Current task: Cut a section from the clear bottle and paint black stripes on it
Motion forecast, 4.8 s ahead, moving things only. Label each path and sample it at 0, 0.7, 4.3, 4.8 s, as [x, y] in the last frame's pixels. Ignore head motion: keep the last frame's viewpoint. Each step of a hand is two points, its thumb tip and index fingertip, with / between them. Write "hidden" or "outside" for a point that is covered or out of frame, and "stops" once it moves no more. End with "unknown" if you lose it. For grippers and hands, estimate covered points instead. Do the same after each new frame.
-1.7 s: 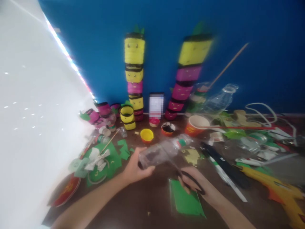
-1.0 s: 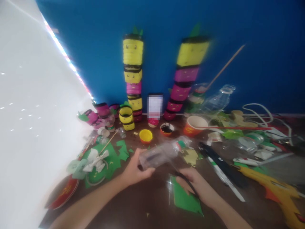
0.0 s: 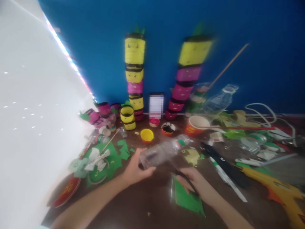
black-handled scissors: [179, 173] [179, 173] [197, 165] [197, 165]
left hand: [154, 169]/[147, 151] [153, 167]/[146, 149] [147, 160]/[143, 148] [147, 160]/[143, 149]

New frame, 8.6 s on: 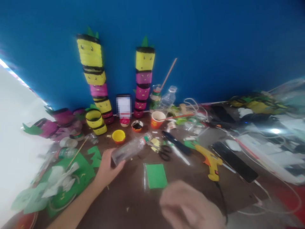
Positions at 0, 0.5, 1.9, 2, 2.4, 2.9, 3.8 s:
black and yellow utility knife: [176, 144] [177, 143] [161, 156] [162, 157] [154, 169] [154, 170] [153, 174]

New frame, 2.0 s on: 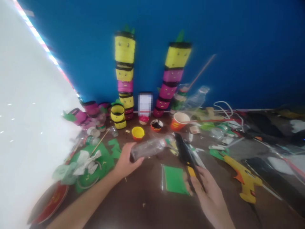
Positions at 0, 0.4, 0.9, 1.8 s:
black and yellow utility knife: [187, 162] [177, 173] [179, 174] [176, 178]
right hand: [192, 177]/[189, 170] [185, 187]/[182, 168] [188, 189]/[184, 171] [187, 194]/[182, 174]

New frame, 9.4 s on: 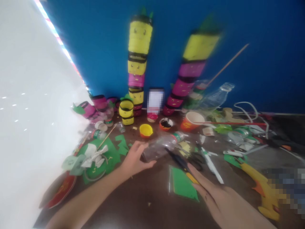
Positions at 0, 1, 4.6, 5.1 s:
black and yellow utility knife: [187, 170] [186, 172] outside outside
right hand: [199, 181]/[187, 162] [194, 181]/[185, 163] outside outside

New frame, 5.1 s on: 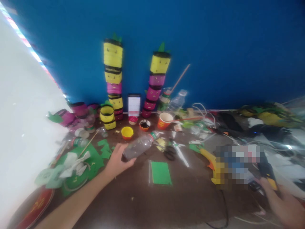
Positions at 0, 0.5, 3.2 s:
black and yellow utility knife: [268, 172] [211, 159] [160, 153]
right hand: [260, 176]/[259, 178] [211, 169]/[205, 162] [167, 164]/[158, 149]

